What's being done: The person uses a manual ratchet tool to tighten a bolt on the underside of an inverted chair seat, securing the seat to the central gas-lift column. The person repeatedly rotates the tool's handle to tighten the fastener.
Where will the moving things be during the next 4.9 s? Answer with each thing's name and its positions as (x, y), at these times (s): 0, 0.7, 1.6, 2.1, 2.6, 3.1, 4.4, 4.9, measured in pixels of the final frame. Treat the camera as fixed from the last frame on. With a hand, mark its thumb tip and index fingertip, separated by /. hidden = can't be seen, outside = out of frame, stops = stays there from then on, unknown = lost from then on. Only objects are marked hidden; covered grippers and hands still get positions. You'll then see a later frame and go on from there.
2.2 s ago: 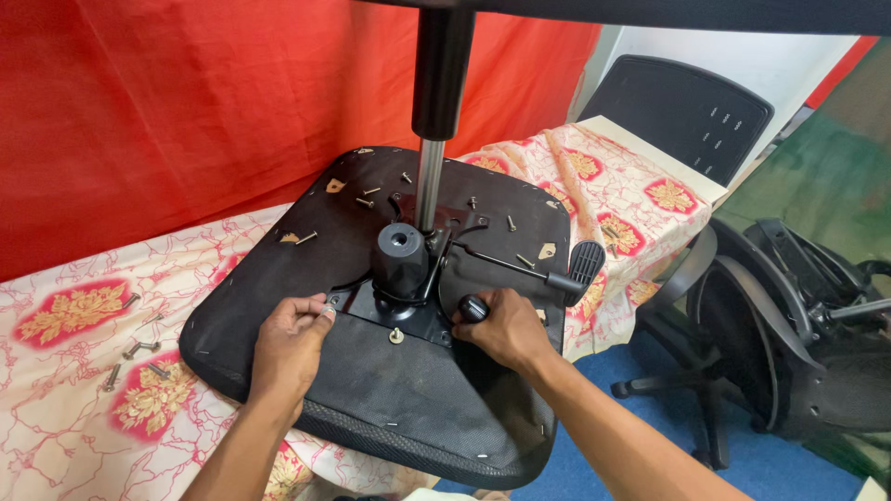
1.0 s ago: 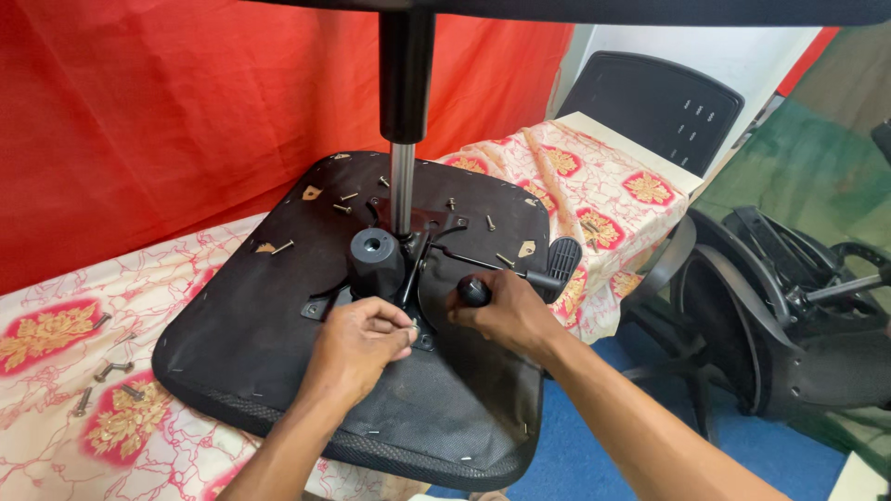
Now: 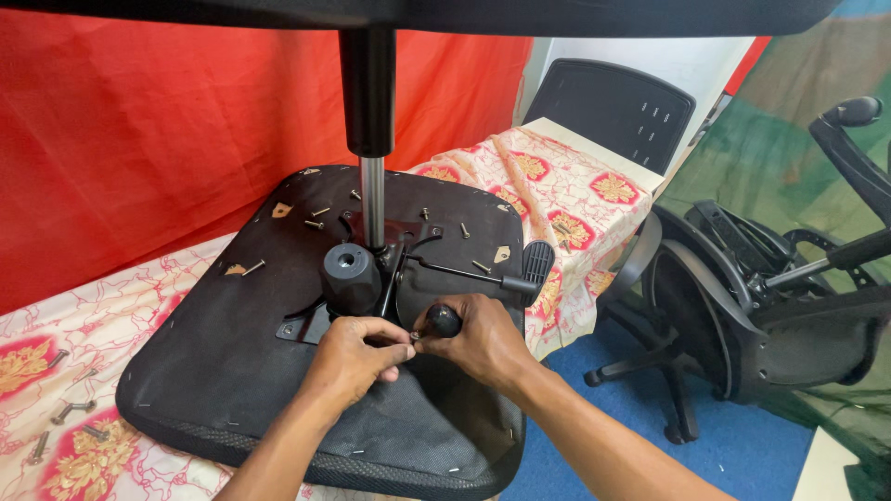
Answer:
black-handled screwdriver: (443, 321) (433, 333) (424, 334) (432, 318) (443, 263) (411, 276) (419, 294) (425, 311)
silver bolt: (415, 338) (408, 350) (402, 349) (401, 351) (402, 357) (399, 351) stops
left hand: (412, 349)/(414, 341) (404, 364)/(406, 349) (401, 357)/(395, 341) (399, 361)/(391, 341) (408, 372)/(401, 343) (408, 364)/(401, 343) (405, 351)/(399, 343) (410, 353)/(399, 342)
right hand: (421, 350)/(421, 333) (418, 354)/(422, 341) (411, 350)/(426, 341) (417, 336)/(432, 323) (413, 231)/(422, 230) (384, 244)/(397, 242) (394, 287)/(393, 272) (395, 253)/(396, 270)

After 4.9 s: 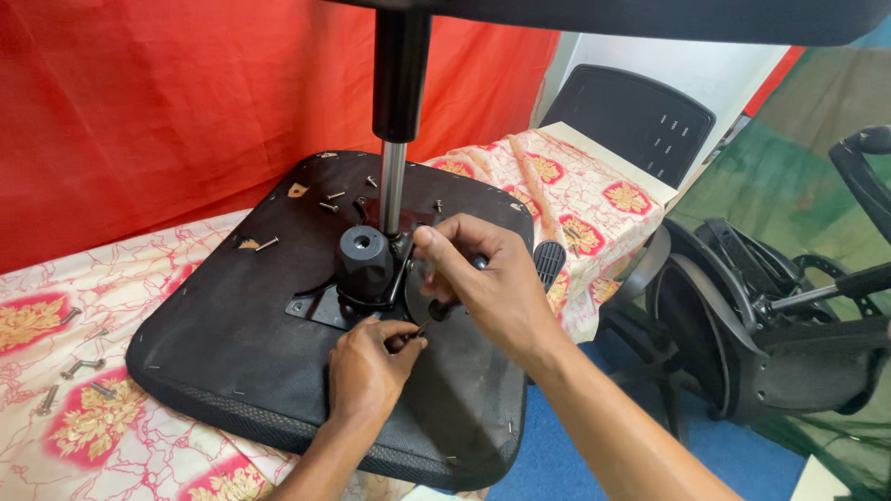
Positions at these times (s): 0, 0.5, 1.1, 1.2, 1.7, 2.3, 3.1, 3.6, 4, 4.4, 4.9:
black-handled screwdriver: (447, 296) (440, 274) (453, 281) (448, 278) (447, 287) (451, 284) (442, 286) (449, 278) (446, 276) stops
left hand: (422, 340)/(412, 329) (420, 341)/(412, 329) (415, 349)/(400, 317) (414, 347)/(399, 318) (415, 347)/(409, 332) (422, 349)/(411, 332) (445, 317)/(432, 288) (443, 306)/(438, 287) (448, 305)/(455, 267) (447, 298)/(451, 258) (443, 286)/(447, 255)
right hand: (423, 236)/(421, 255) (420, 246)/(420, 235) (440, 241)/(477, 240) (441, 248)/(457, 218) (429, 247)/(488, 281) (445, 239)/(492, 273) (422, 257)/(463, 262) (420, 251)/(473, 251) (436, 269)/(478, 254) (455, 248)/(448, 239) (456, 254)/(450, 237)

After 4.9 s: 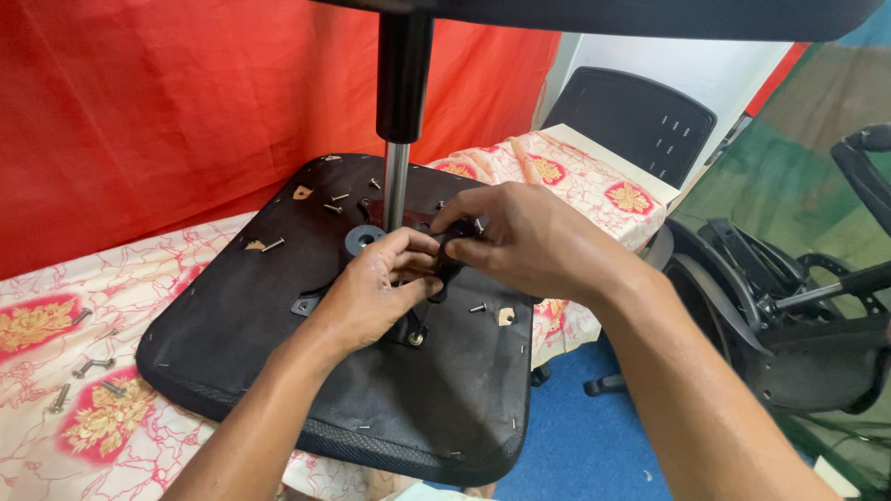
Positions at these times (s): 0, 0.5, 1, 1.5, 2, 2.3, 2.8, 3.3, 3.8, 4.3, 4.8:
left hand: (443, 286)/(447, 256) (451, 298)/(453, 261) (451, 287)/(450, 256) (456, 291)/(456, 255) (446, 273)/(454, 247) (433, 275)/(461, 243) (447, 280)/(446, 260) (440, 274)/(458, 239) (447, 268)/(448, 231) (442, 269)/(455, 237) (452, 277)/(468, 253)
right hand: (455, 254)/(449, 238) (440, 250)/(438, 240) (430, 247)/(473, 252) (454, 240)/(460, 238) (456, 239)/(468, 234) (444, 251)/(483, 244) (432, 219)/(468, 229) (428, 231)/(455, 204) (437, 239)/(433, 218) (444, 233)/(445, 223) (440, 238)/(446, 230)

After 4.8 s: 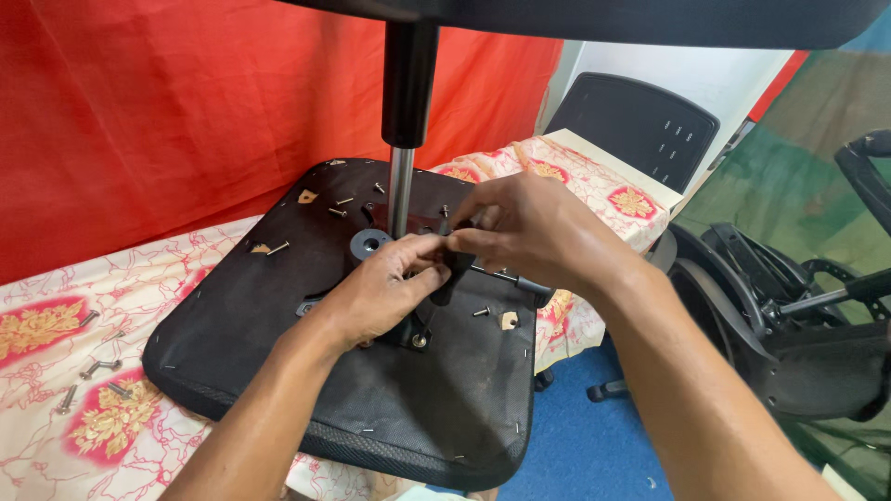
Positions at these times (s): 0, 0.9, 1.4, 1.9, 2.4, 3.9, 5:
black-handled screwdriver: (452, 269) (446, 263) (451, 267) (450, 267) (440, 264) (434, 259) (439, 268)
left hand: (455, 276)/(471, 253) (443, 269)/(444, 240) (455, 289)/(452, 242) (459, 292)/(471, 251) (456, 278)/(465, 257) (454, 282)/(460, 273) (441, 299)/(451, 259)
right hand: (443, 236)/(449, 230) (442, 236)/(462, 224) (434, 229)/(494, 233) (433, 235)/(491, 238) (416, 226)/(483, 244) (427, 244)/(426, 225) (423, 239)/(455, 233)

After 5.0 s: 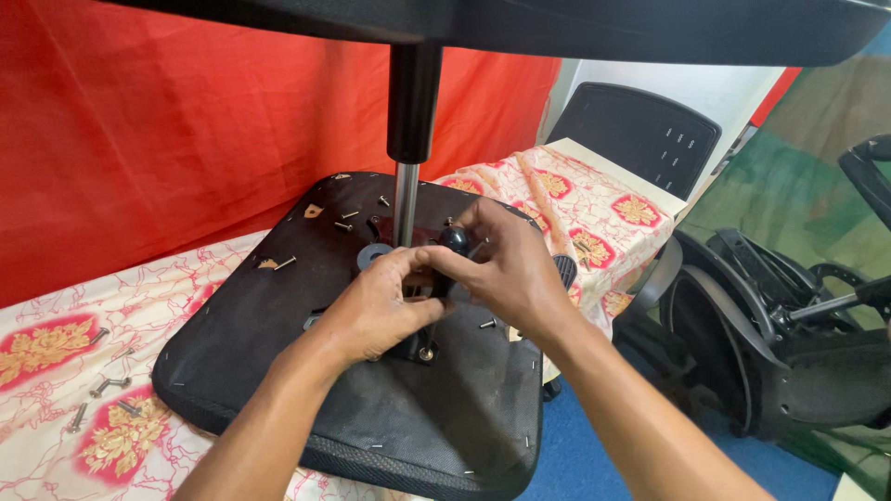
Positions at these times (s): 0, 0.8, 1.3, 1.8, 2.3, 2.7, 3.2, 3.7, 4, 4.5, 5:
left hand: (445, 310)/(455, 270) (441, 300)/(434, 266) (442, 290)/(437, 262) (454, 298)/(446, 266) (440, 293)/(445, 263) (439, 292)/(440, 261) (439, 291)/(436, 268) (446, 294)/(438, 259) (425, 302)/(421, 227) (436, 292)/(432, 257) (454, 305)/(444, 264)
right hand: (427, 252)/(458, 245) (400, 272)/(427, 241) (415, 250)/(448, 236) (423, 254)/(452, 240) (437, 252)/(434, 236) (439, 249)/(425, 235) (438, 255)/(439, 224) (451, 254)/(440, 221) (419, 262)/(462, 225) (440, 268)/(448, 238) (422, 267)/(463, 253)

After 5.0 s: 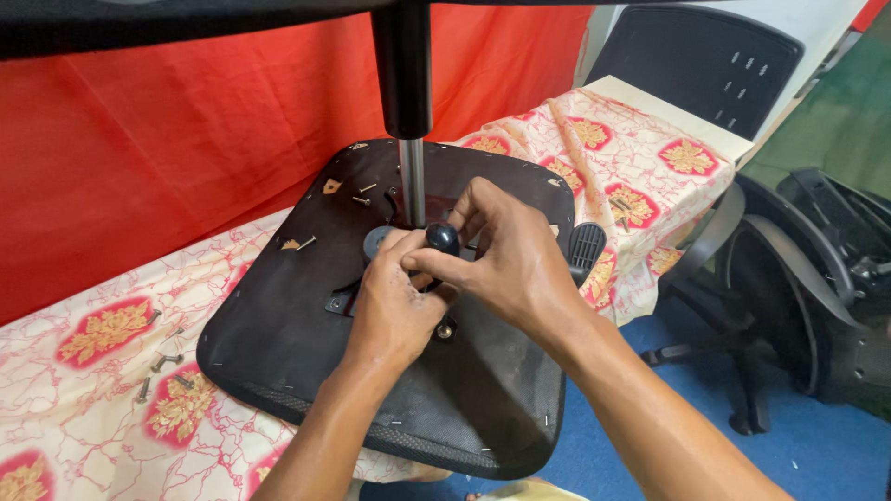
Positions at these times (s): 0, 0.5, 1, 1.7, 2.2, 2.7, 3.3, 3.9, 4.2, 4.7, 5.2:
black-handled screwdriver: (443, 255) (452, 258) (466, 247) (453, 247) (452, 249) (453, 244) (467, 242) (466, 247) (458, 249) stops
left hand: (458, 284)/(446, 241) (463, 283)/(434, 216) (466, 280)/(435, 224) (449, 267)/(435, 232) (469, 282)/(435, 232) (447, 272)/(419, 231) (455, 271)/(425, 226) (473, 285)/(457, 255) (462, 283)/(470, 254) (455, 269)/(428, 230) (453, 277)/(431, 241)
right hand: (412, 253)/(459, 233) (445, 243)/(471, 222) (446, 253)/(462, 200) (455, 246)/(457, 197) (437, 249)/(468, 233) (462, 248)/(445, 215) (461, 253)/(451, 199) (456, 251)/(481, 227) (460, 244)/(450, 211) (463, 245)/(444, 205) (456, 256)/(455, 203)

